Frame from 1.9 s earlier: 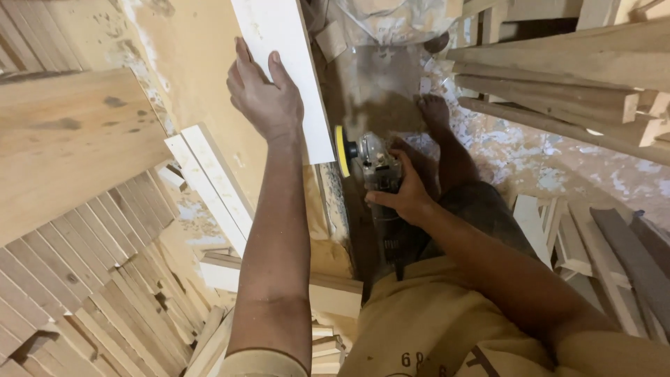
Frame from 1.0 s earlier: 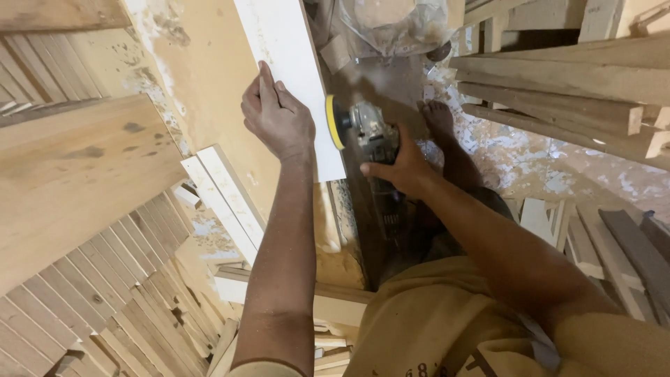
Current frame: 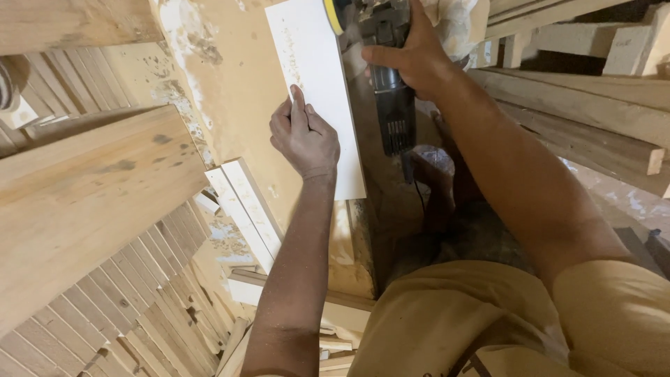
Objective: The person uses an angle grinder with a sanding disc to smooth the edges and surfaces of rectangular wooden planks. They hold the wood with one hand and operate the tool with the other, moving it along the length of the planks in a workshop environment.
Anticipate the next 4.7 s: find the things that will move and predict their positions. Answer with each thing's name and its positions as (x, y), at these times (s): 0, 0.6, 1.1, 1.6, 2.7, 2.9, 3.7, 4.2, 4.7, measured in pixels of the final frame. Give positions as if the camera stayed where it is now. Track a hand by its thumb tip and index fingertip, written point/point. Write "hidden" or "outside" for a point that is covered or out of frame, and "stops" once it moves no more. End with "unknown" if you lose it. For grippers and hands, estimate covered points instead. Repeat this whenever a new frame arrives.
angle grinder with yellow sanding disc: (387, 58) (392, 135) (390, 78) (401, 196) (458, 192) (450, 179) (438, 139) (439, 138) (444, 178)
wide white rectangular plank: (317, 99) (315, 97) (319, 103) (324, 113) (300, 116) stops
left hand: (305, 110)/(295, 89) (301, 106)/(291, 85) (303, 108)/(293, 87) (303, 102)/(291, 82) (329, 89)/(315, 80) (313, 77)/(314, 81) (320, 76)/(315, 89) stops
right hand: (362, 56)/(384, 4) (369, 147)/(401, 98) (364, 78)/(384, 40) (388, 204)/(410, 161) (449, 199)/(461, 160) (436, 188)/(449, 149) (415, 148)/(441, 96) (412, 146)/(443, 94) (421, 187)/(446, 135)

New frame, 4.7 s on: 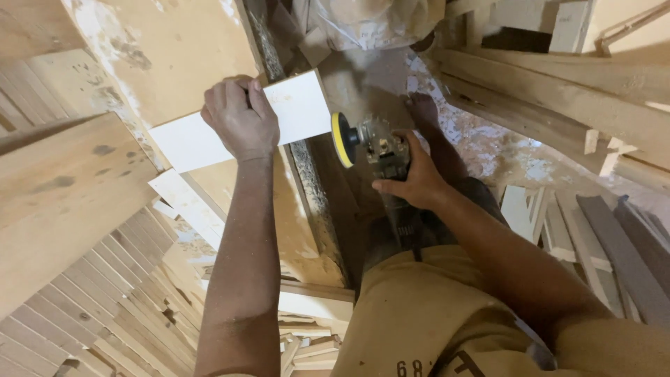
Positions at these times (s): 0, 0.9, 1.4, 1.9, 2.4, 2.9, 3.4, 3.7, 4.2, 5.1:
angle grinder with yellow sanding disc: (392, 173) (375, 121) (408, 187) (435, 191) (409, 193) (372, 190) (359, 208) (357, 196) (343, 130) (321, 41)
wide white rectangular plank: (242, 121) (241, 123) (240, 121) (251, 131) (248, 80) (262, 89) (262, 91) (261, 92) (262, 89) (256, 82)
left hand: (254, 80)/(253, 91) (252, 81)/(250, 93) (251, 79)/(255, 86) (231, 138)/(211, 136) (215, 53)/(199, 32) (238, 71)/(221, 50) (237, 72)/(222, 49) (236, 72)/(222, 51) (238, 75)/(224, 52) (239, 79)/(226, 57)
right hand: (368, 184)/(392, 128) (356, 140)/(381, 83) (395, 199)/(408, 153) (422, 203)/(437, 160) (396, 205)/(409, 156) (360, 198)/(379, 153) (345, 217)/(366, 173) (342, 205)/(363, 160) (327, 142)/(348, 98) (297, 46)/outside

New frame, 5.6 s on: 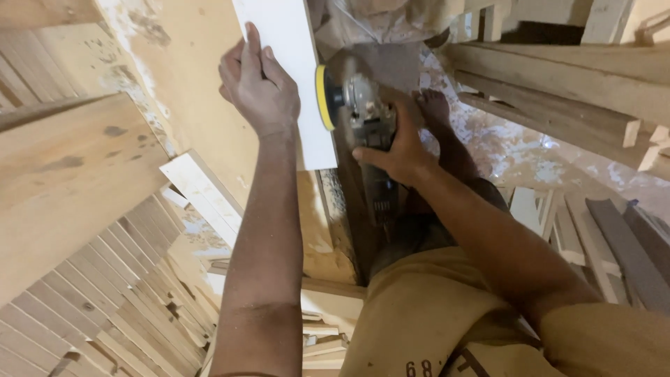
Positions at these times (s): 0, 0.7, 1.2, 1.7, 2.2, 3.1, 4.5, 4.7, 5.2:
angle grinder with yellow sanding disc: (373, 138) (386, 212) (429, 194) (406, 165) (388, 174) (387, 179) (482, 126) (469, 94) (439, 74)
wide white rectangular plank: (287, 71) (294, 79) (289, 66) (253, 99) (252, 98) (254, 100) outside outside outside
pair of narrow white wooden strips: (206, 203) (206, 203) (206, 203) (206, 203) (206, 203) (206, 203) (206, 203) (206, 203) (235, 219)
left hand: (262, 51)/(250, 25) (256, 57)/(248, 35) (309, 99)/(264, 29) (283, 60)/(281, 65) (282, 59)/(282, 64) (286, 56)/(281, 73) outside (262, 98)/(215, 93) (267, 206)/(234, 219)
right hand: (357, 149)/(382, 99) (372, 220)/(390, 174) (414, 203)/(438, 162) (391, 177)/(411, 134) (374, 181)/(397, 139) (369, 191)/(399, 143) (466, 141)/(489, 90) (448, 113)/(476, 55) (400, 85)/(450, 20)

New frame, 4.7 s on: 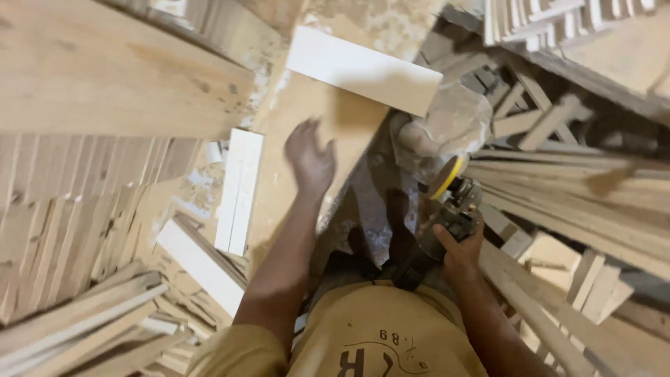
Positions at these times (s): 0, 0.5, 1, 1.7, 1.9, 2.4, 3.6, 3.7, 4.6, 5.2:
angle grinder with yellow sanding disc: (445, 225) (449, 204) (446, 228) (464, 259) (466, 259) (469, 252) (466, 264) (467, 267) (483, 237) (490, 236)
pair of narrow white wooden strips: (239, 192) (240, 195) (264, 216) (263, 205) (263, 203) (260, 199) (270, 204) (270, 207) (280, 206) (285, 206)
left hand: (335, 142)/(319, 120) (269, 201)/(236, 192) (290, 214)/(269, 196) (268, 198)/(263, 188) (282, 208)/(260, 189) (280, 200)/(250, 184) (291, 200)/(301, 177) (290, 201)/(305, 177) (340, 192)/(338, 185) (344, 194)/(341, 174)
right hand: (430, 226)/(458, 210) (431, 195)/(466, 187) (423, 216)/(463, 213) (445, 244)/(485, 245) (448, 245)/(487, 245) (453, 241)/(495, 241) (447, 257)/(488, 251) (446, 258)/(487, 252) (464, 238)/(515, 214) (467, 244)/(514, 213)

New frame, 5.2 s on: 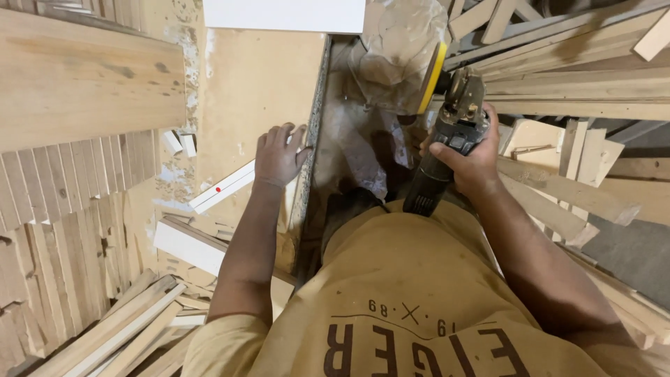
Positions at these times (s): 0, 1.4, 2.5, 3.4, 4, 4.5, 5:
angle grinder with yellow sanding disc: (450, 136) (396, 210) (370, 209) (354, 211) (349, 212) stops
pair of narrow white wooden strips: (247, 175) (260, 180) stops
left hand: (309, 148)/(299, 128) (310, 183)/(309, 161) (296, 186)/(282, 159) (291, 180)/(288, 176) (291, 181)/(287, 160) stops
right hand: (430, 152)/(468, 105) (380, 222)/(411, 187) (354, 218)/(373, 182) (341, 215)/(359, 182) (336, 216)/(355, 181) (336, 219)/(355, 184) (334, 214)/(354, 181)

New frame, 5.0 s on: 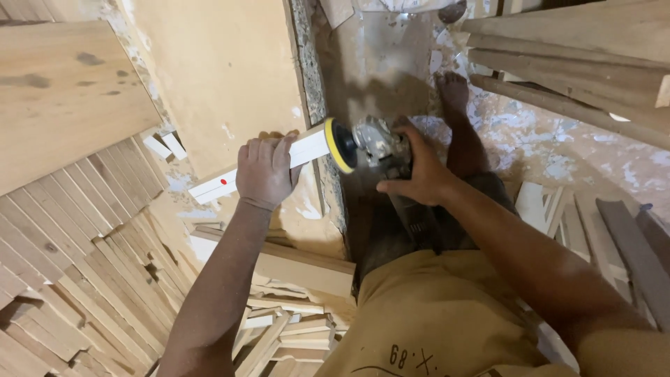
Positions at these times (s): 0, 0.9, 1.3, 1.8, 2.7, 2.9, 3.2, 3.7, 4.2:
angle grinder with yellow sanding disc: (396, 175) (478, 159) (477, 155) (487, 151) (484, 159) (486, 161) (484, 161) (446, 156) (404, 169)
pair of narrow white wooden strips: (263, 164) (262, 160) (242, 169) (256, 167) (257, 176) (257, 176) (256, 176) (264, 158) (265, 154)
left hand: (303, 155)/(292, 131) (280, 171)/(262, 148) (249, 160)/(242, 172) (265, 165)/(250, 170) (327, 160)/(331, 148) (327, 159)/(330, 149) (324, 167)/(317, 138) (310, 153)/(292, 132) (310, 147)/(292, 127)
right hand: (375, 185)/(394, 129) (454, 170)/(487, 114) (458, 166)/(493, 107) (466, 161)/(501, 102) (464, 169)/(495, 118) (466, 170)/(496, 119) (464, 169)/(496, 116) (429, 176)/(450, 114) (387, 179)/(402, 126)

